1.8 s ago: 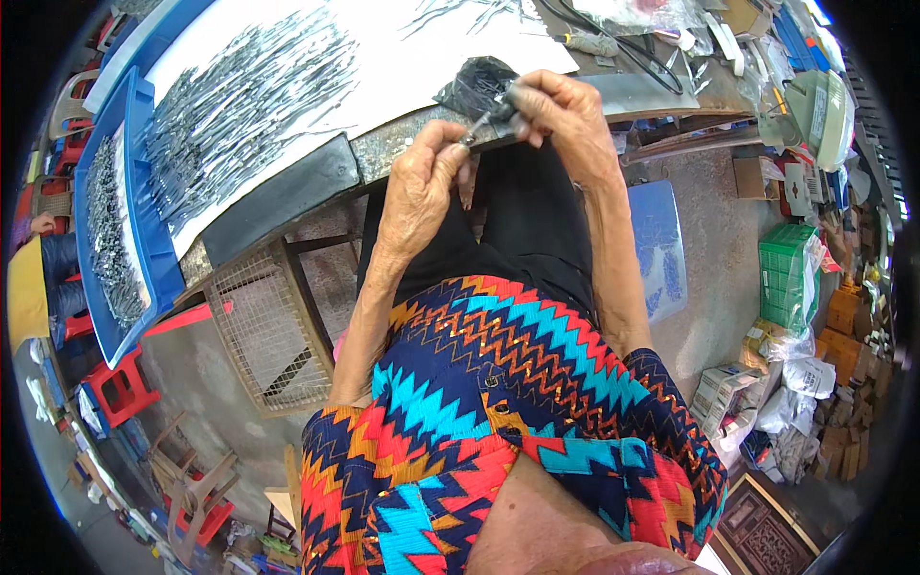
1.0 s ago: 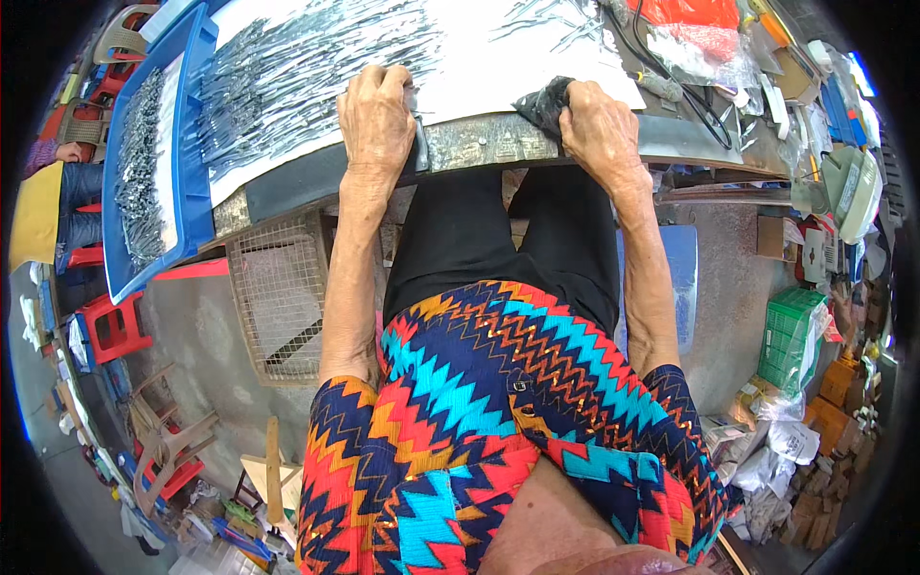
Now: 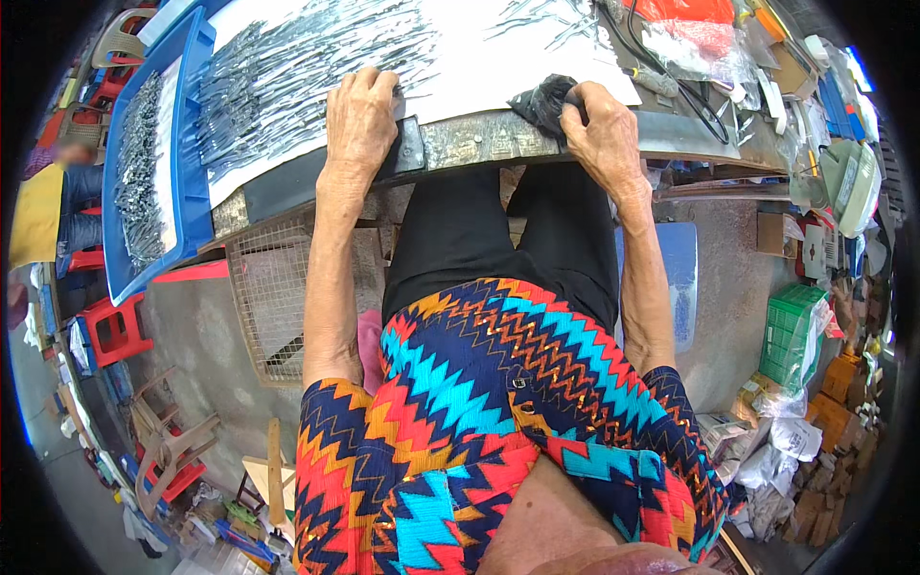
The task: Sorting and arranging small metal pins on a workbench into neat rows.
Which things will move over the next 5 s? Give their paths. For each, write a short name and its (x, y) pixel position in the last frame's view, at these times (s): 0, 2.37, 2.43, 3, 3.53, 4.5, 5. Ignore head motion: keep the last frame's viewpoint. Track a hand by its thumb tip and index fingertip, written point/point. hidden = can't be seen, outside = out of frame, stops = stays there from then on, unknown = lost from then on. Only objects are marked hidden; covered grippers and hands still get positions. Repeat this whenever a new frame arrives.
small plastic bag of black parts: (543, 105) (565, 100) (565, 100) (565, 100) (565, 100) (565, 100) (538, 101)
thin metal pin: hidden (540, 55) (544, 62) (564, 120) (579, 133) (566, 149) (451, 103)
left hand: (385, 101)/(392, 81) (532, 70)/(528, 59) (536, 80)/(532, 73) (556, 138)/(566, 139) (563, 156)/(571, 156) (554, 166)/(563, 165) (441, 120)/(440, 108)
right hand: (574, 108)/(578, 100) (594, 115)/(595, 108) (598, 109)/(596, 105) (604, 106)/(599, 101) (615, 111)/(607, 106) (590, 135)/(584, 135) (561, 100)/(562, 91)

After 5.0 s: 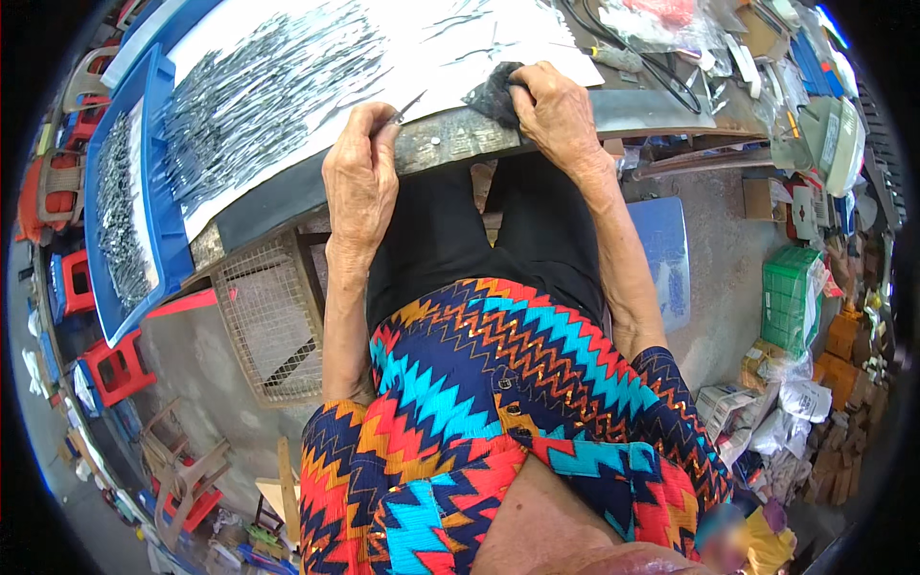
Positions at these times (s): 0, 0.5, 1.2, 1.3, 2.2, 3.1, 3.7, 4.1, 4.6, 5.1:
thin metal pin: hidden hidden hidden hidden (492, 73) (521, 117) (528, 117) (526, 121) (498, 113) hidden
left hand: (396, 128)/(394, 116) (336, 74)/(336, 64) (381, 49)/(386, 35) (423, 46)/(429, 33) (480, 93)/(492, 71) (514, 130)/(524, 135) (509, 134)/(525, 142) (509, 137)/(525, 145) (486, 124)/(494, 124) (338, 72)/(341, 62)
right hand: (519, 90)/(520, 81) (516, 91)/(525, 86) (528, 101)/(540, 96) (529, 100)/(542, 96) (549, 91)/(541, 79) (554, 86)/(542, 79) (558, 89)/(541, 87) (545, 92)/(533, 96) (545, 92)/(537, 93) (523, 97)/(529, 90)

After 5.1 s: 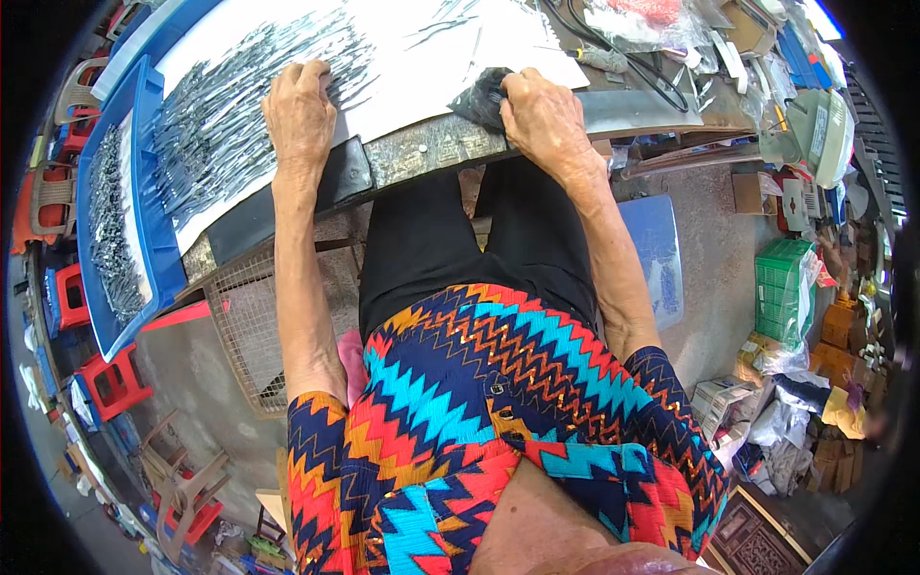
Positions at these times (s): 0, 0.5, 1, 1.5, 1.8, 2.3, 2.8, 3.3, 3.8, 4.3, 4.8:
small plastic bag of black parts: (482, 99) (480, 100) (488, 101) (502, 99) stops
thin metal pin: hidden hidden hidden hidden hidden hidden (460, 122) (496, 117) (503, 125) (502, 130) (472, 132)
left hand: (322, 81)/(326, 72) (331, 88)/(333, 71) (429, 55)/(432, 41) (461, 44)/(467, 26) (447, 52)/(445, 29) (424, 70)/(423, 46) (445, 96)/(440, 67) (496, 128)/(492, 98) (503, 137)/(496, 105) (501, 145)/(496, 113) (473, 149)/(473, 115)
right hand: (507, 101)/(513, 94) (510, 105)/(516, 97) (516, 98)/(523, 92) (534, 112)/(535, 108) (535, 115)/(528, 99) (535, 109)/(529, 98) (521, 110)/(514, 102) (519, 101)/(510, 97) (526, 103)/(514, 103) (516, 118)/(511, 118) (485, 133)/(482, 132)

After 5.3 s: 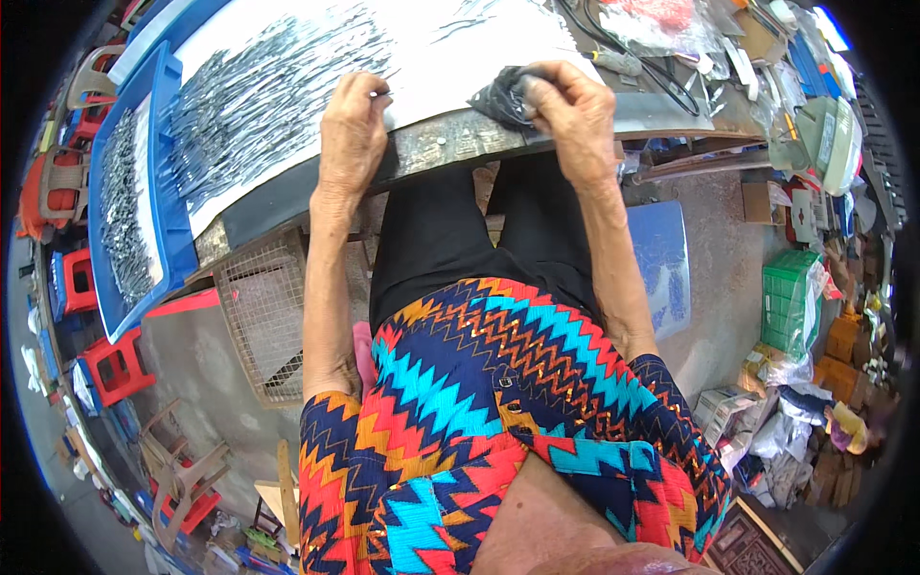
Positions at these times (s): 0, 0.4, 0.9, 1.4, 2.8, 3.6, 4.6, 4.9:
pair of thin metal pins: hidden hidden hidden hidden (499, 91) (521, 119) (524, 131) (521, 135)
left hand: (386, 97)/(386, 88) (373, 105)/(379, 93) (436, 54)/(443, 35) (450, 40)/(446, 28) (500, 117)/(513, 106) (512, 132)/(518, 136) (515, 141)/(521, 151) (511, 143)/(516, 153)
right hand: (526, 85)/(517, 80) (542, 98)/(539, 90) (525, 105)/(529, 93) (523, 107)/(534, 97) (543, 89)/(537, 76) (564, 81)/(549, 72) (548, 103)/(539, 109) (547, 115)/(536, 115)

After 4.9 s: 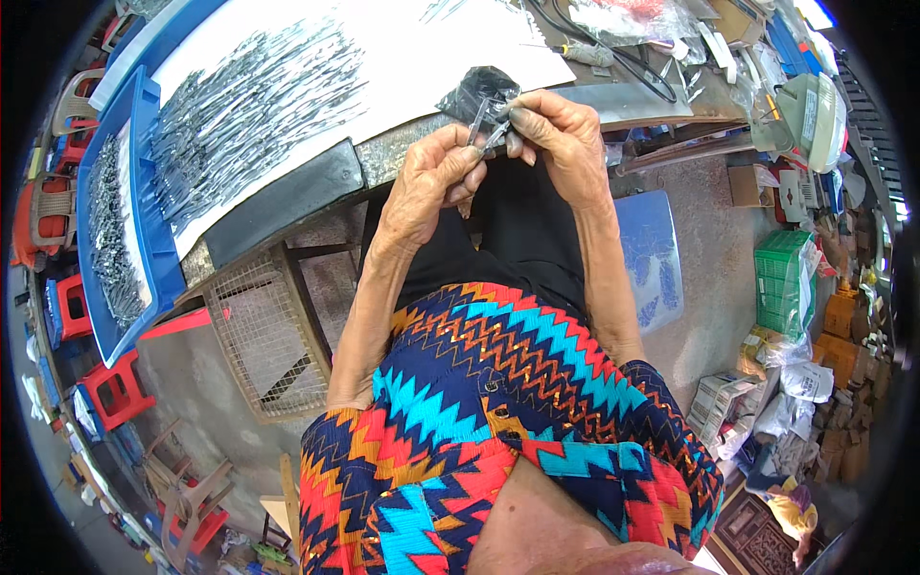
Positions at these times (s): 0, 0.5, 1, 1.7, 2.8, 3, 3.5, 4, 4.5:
pair of thin metal pins: (489, 135) (460, 115) (451, 111) (483, 131) (496, 139) (494, 140) (468, 136) (437, 115) hidden
left hand: (478, 145)/(485, 154) (457, 129)/(464, 127) (443, 120)/(455, 120) (475, 126)/(493, 141) (484, 137)/(507, 161) (485, 139)/(505, 163) (463, 131)/(487, 149) (439, 135)/(454, 131) (320, 83)/(330, 58)
right hand: (513, 113)/(502, 114) (505, 87)/(499, 86) (490, 98)/(497, 92) (507, 95)/(501, 79) (521, 81)/(503, 81) (510, 87)/(497, 89) (512, 87)/(505, 87) (487, 92)/(493, 89) (496, 98)/(503, 93)

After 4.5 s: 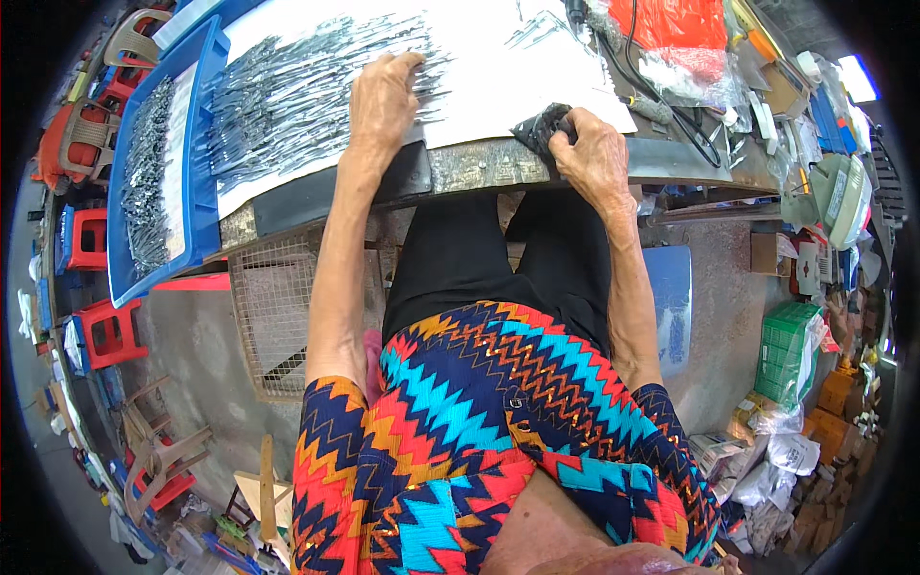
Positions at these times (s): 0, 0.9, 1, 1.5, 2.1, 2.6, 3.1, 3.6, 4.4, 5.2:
small plastic bag of black parts: (543, 131) (547, 133) (551, 131) (580, 125) (568, 126) (568, 126) (568, 126) (568, 126) (568, 126) (535, 128)
thin metal pin: hidden hidden hidden hidden hidden (548, 35) (556, 64) (566, 106) (563, 165) hidden
left hand: (404, 81)/(418, 59) (456, 82)/(469, 65) (518, 99)/(525, 85) (563, 106)/(560, 102) (530, 22)/(521, 13) (534, 54)/(533, 42) (541, 104)/(552, 103) (556, 125)/(566, 120) (553, 181)/(558, 175) (387, 23)/(389, 16)
right hand: (566, 135)/(572, 131) (573, 138)/(577, 129) (568, 138)/(573, 127) (581, 121)/(580, 119) (590, 163)/(587, 161) (600, 128)/(594, 124) (590, 73)/(581, 71) (597, 78)/(586, 75) (589, 147)/(583, 146) (551, 136)/(560, 132)

